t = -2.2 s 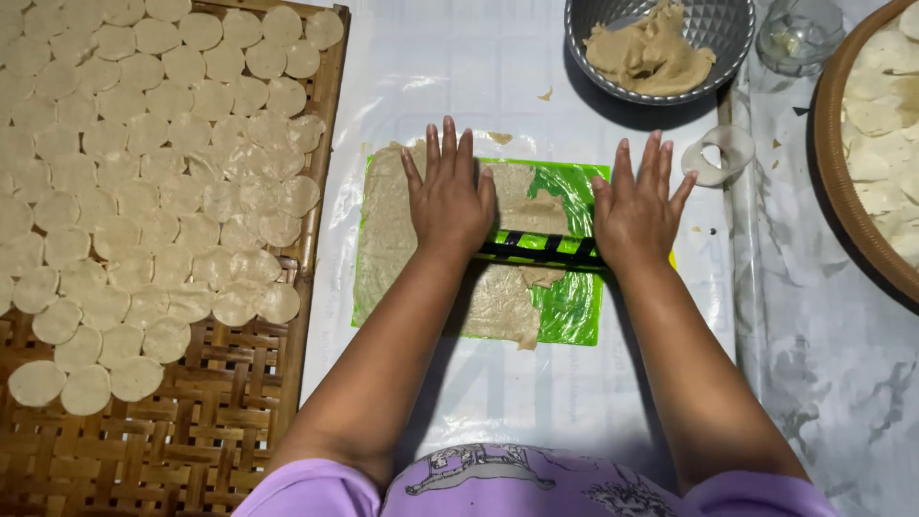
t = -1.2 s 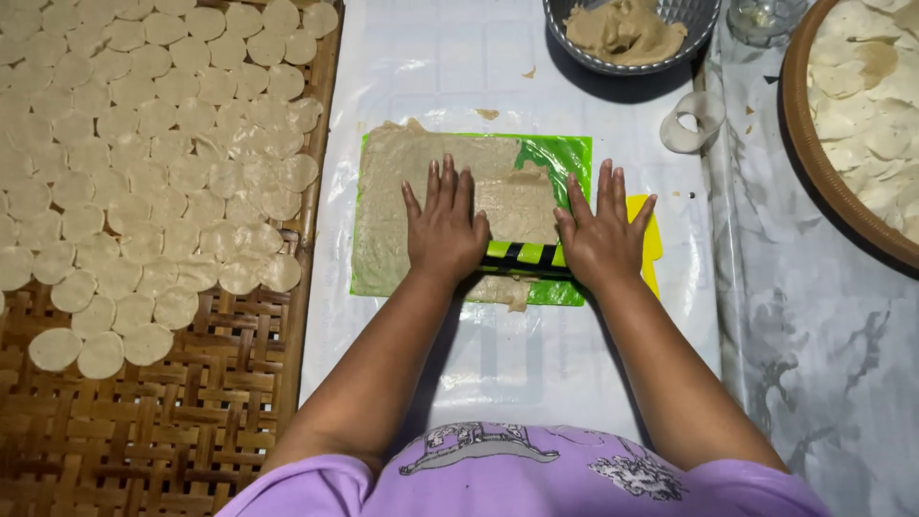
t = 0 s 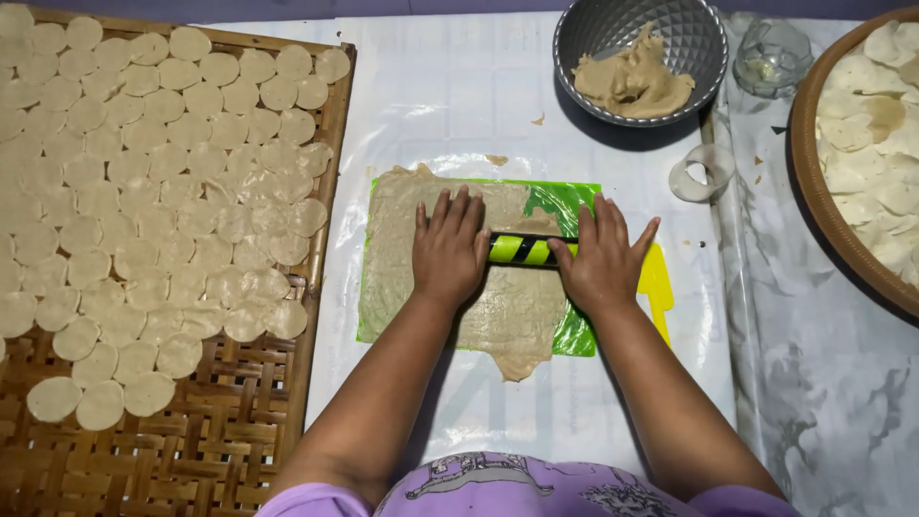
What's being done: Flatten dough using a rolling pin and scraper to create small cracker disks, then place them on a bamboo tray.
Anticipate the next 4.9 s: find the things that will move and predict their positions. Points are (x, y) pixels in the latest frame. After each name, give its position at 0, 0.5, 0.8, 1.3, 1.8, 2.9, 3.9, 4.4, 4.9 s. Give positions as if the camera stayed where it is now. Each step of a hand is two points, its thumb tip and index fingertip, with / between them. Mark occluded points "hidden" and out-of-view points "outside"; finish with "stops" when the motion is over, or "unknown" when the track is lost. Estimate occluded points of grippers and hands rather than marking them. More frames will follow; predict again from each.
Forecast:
green and black striped rolling pin: (528, 251) (526, 224) (536, 192) (537, 178) (535, 216) (530, 211) (516, 352) (530, 389) (386, 249)
yellow plastic scraper: (658, 299) (658, 299) (658, 299) (658, 299) (658, 299) (658, 299) (658, 299) (665, 319) (580, 342)
left hand: (490, 230)/(480, 196) (490, 236)/(479, 196) (502, 161)/(486, 145) (521, 204)/(489, 150) (493, 242)/(494, 197) (483, 185)/(477, 140) (484, 352)/(474, 306) (481, 394)/(478, 356) (395, 301)/(366, 288)
right hand: (549, 240)/(583, 210) (550, 246)/(581, 208) (570, 169)/(590, 159) (546, 189)/(574, 159) (574, 248)/(572, 209) (583, 241)/(576, 197) (552, 370)/(559, 317) (662, 354)/(678, 313) (604, 356)/(598, 353)

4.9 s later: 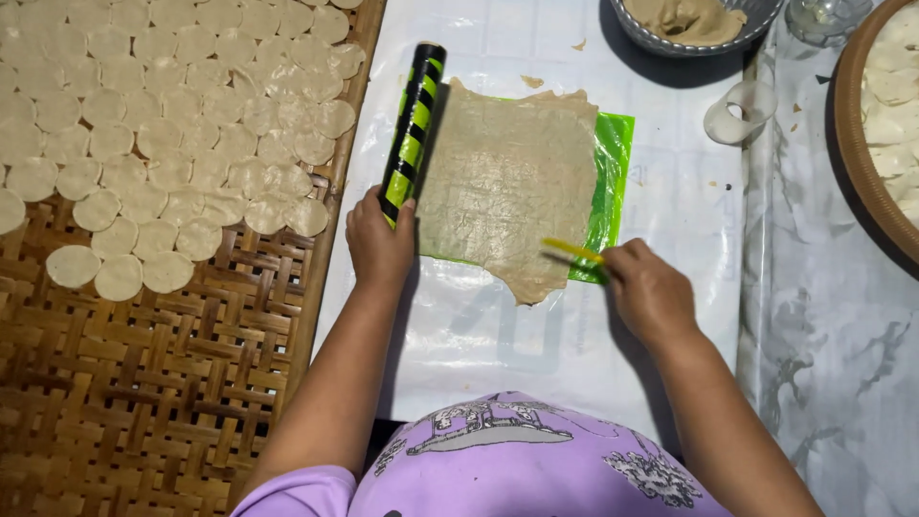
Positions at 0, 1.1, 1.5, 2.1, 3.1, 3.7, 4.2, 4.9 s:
green and black striped rolling pin: (411, 141) (408, 156) (408, 156) (408, 156) (381, 142) (395, 181) (389, 201) (393, 200)
yellow plastic scraper: (592, 258) (613, 331) (649, 331) (667, 322) (595, 105) (573, 89) (450, 74) (441, 65)
small dough scrap: (528, 290) (538, 294) (567, 260) (575, 236) (573, 244) stops
left hand: (412, 204)/(384, 190) (539, 302)/(532, 292) (560, 260)/(554, 258) (548, 249)/(547, 215) (396, 207)/(373, 153) (409, 234)/(393, 190) (411, 246)/(391, 209) (408, 242)/(387, 206)
right hand: (613, 274)/(607, 270) (629, 338)/(627, 337) (665, 343)/(660, 340) (679, 339)/(671, 334) (606, 114)/(598, 119) (585, 101)/(580, 106) (461, 90)/(466, 90) (459, 89)/(461, 88)

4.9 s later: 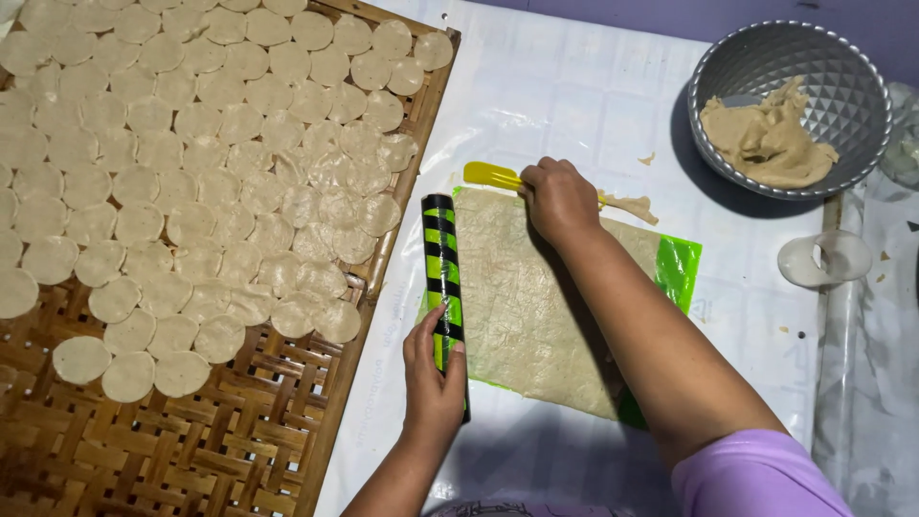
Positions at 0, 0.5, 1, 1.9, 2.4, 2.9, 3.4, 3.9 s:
green and black striped rolling pin: (445, 299) (461, 294) (453, 302) (452, 293) (445, 276) (591, 354) (611, 340) (627, 311)
yellow plastic scraper: (517, 181) (704, 213) (607, 186) (719, 317) (740, 449) outside stops
thin strip of dough: (632, 207) (632, 207) (561, 170) (663, 274) (619, 349) hidden hidden hidden
left hand: (459, 351)/(441, 311) (471, 350)/(467, 306) (451, 175)/(455, 172) (479, 299)/(452, 260) (466, 335)/(429, 295) (563, 384)/(588, 345) (614, 340)/(616, 301) (624, 255)/(617, 208)
right hand: (524, 188)/(525, 185) (697, 212)/(713, 220) (605, 186)/(605, 195) (709, 323)/(705, 320) (703, 424)/(676, 375) (683, 424)/(711, 369) (659, 347)/(687, 317) (689, 272)/(706, 244)

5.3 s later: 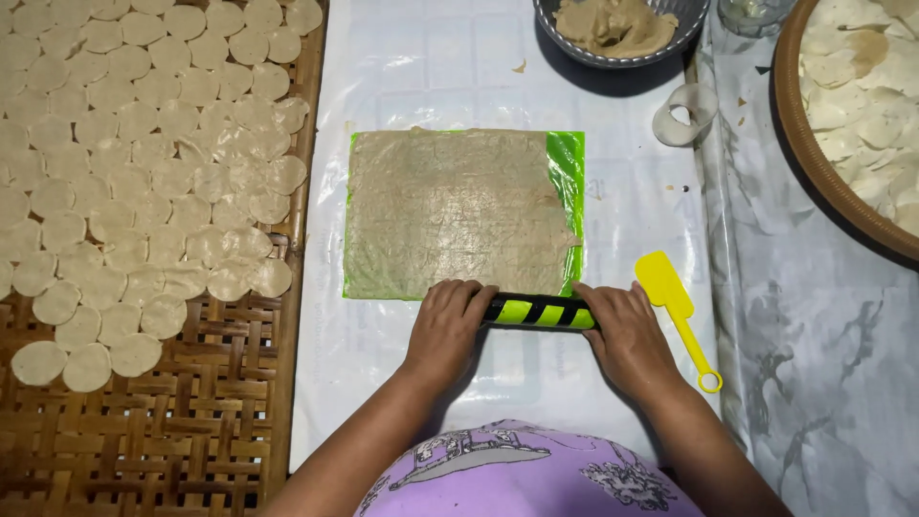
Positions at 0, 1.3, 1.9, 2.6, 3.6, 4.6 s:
green and black striped rolling pin: (531, 312) (524, 168) (429, 149) (430, 158) stops
yellow plastic scraper: (673, 310) hidden (658, 293) (543, 302) (637, 309) outside
small dough scrap: hidden (523, 311) (523, 311) (523, 311) (561, 266) hidden
left hand: (479, 317)/(496, 284) (498, 191)/(489, 140) (420, 204)/(385, 180) (513, 329)/(504, 320) (557, 265)/(553, 264) (602, 29)/(549, 9)
right hand: (584, 330)/(575, 284) (555, 140)/(578, 109) (671, 322)/(670, 295) (549, 300)/(551, 302) (636, 310)/(631, 314) outside

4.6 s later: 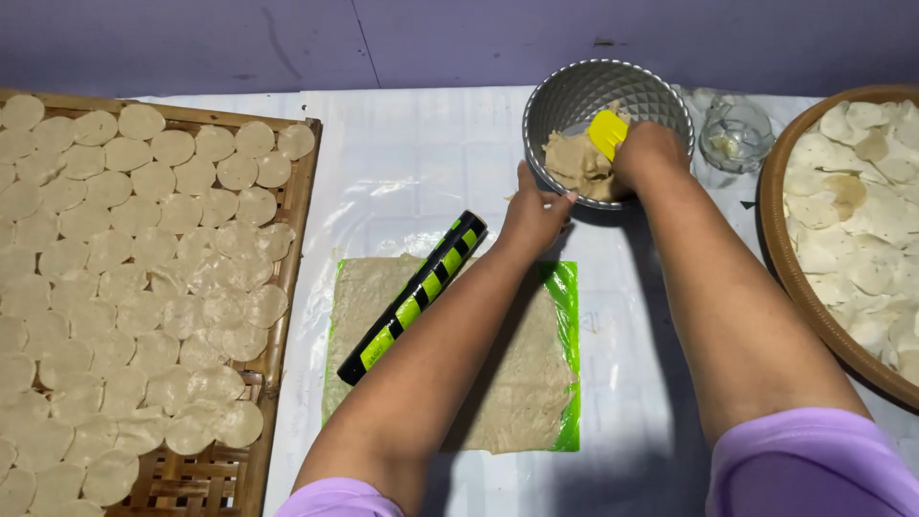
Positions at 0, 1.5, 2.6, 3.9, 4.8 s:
green and black striped rolling pin: (412, 297) (403, 304) (477, 312) (544, 352) (534, 388)
yellow plastic scraper: (615, 139) (618, 271) (657, 493) (660, 504) (660, 504)
small lump of dough: hidden (578, 243) (555, 377) stops
left hand: (575, 197)/(524, 167) (480, 241)/(471, 211) (427, 379)/(421, 340) (492, 285)/(476, 239) (500, 358)/(483, 308)
right hand: (619, 149)/(631, 146) (625, 276)/(617, 290) (662, 490)/(667, 446) (596, 302)/(610, 272) (585, 360)/(592, 321)

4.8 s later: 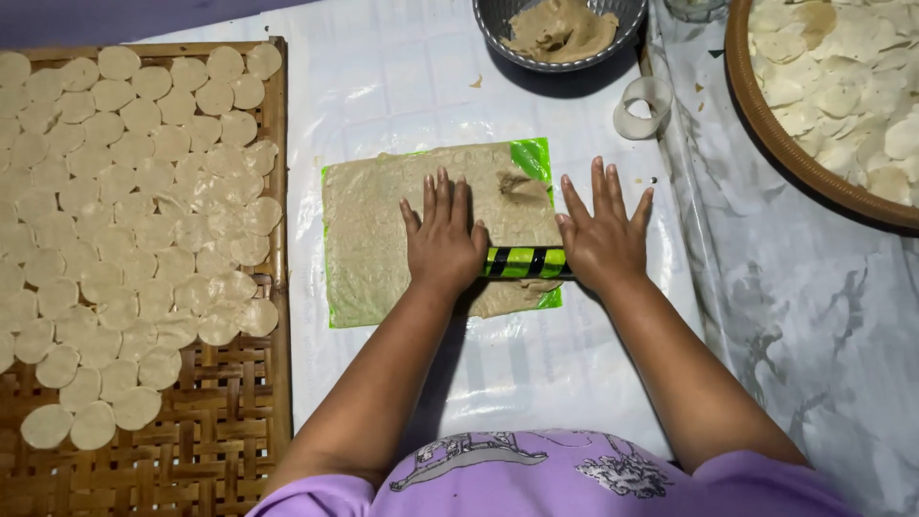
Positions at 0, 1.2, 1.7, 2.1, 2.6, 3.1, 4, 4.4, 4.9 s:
green and black striped rolling pin: (523, 263) (510, 233) (517, 208) (523, 188) (520, 165) (522, 146) (523, 145) (523, 128) (509, 245)
left hand: (481, 222)/(461, 181) (477, 192)/(454, 161) (481, 218)/(464, 177) (480, 219)/(479, 164) (482, 174)/(474, 133) (482, 171)/(470, 133) (480, 107)/(467, 91) (461, 62)/(449, 40) (457, 260)/(443, 218)
right hand: (559, 209)/(566, 178) (538, 194)/(555, 161) (535, 217)/(570, 174) (557, 218)/(562, 172) (538, 175)/(558, 131) (563, 169)/(560, 131) (542, 104)/(566, 96) (564, 152)/(570, 115) (545, 269)/(555, 224)

